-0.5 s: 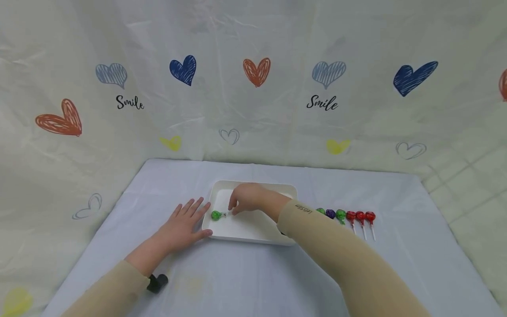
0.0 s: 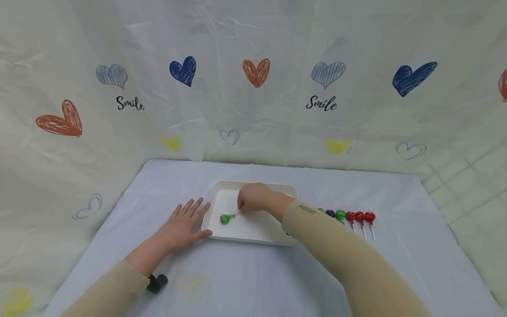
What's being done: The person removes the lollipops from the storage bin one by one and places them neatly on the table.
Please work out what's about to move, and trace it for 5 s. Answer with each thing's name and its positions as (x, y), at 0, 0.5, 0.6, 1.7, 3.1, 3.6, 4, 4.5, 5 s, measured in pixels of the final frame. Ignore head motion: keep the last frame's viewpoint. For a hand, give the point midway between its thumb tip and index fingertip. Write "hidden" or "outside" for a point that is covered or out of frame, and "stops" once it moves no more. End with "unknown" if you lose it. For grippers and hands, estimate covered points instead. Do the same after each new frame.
green lollipop: (227, 218) (247, 212) (250, 211) (251, 211) (253, 214) (255, 210) (264, 202) (291, 194) (343, 204)
right hand: (248, 211) (269, 208) (272, 208) (258, 208) (259, 216) (260, 210) (269, 203) (297, 195) (347, 204)

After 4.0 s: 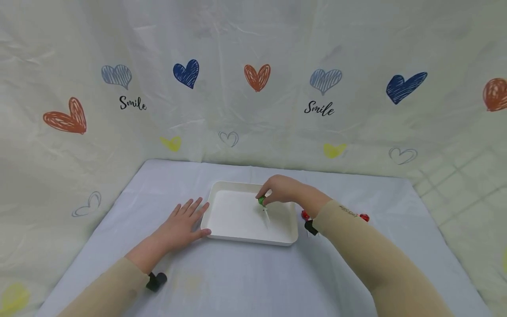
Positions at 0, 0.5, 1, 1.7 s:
green lollipop: (263, 203) (289, 195) (339, 205) (376, 218)
right hand: (267, 203) (295, 196) (342, 205) (380, 217)

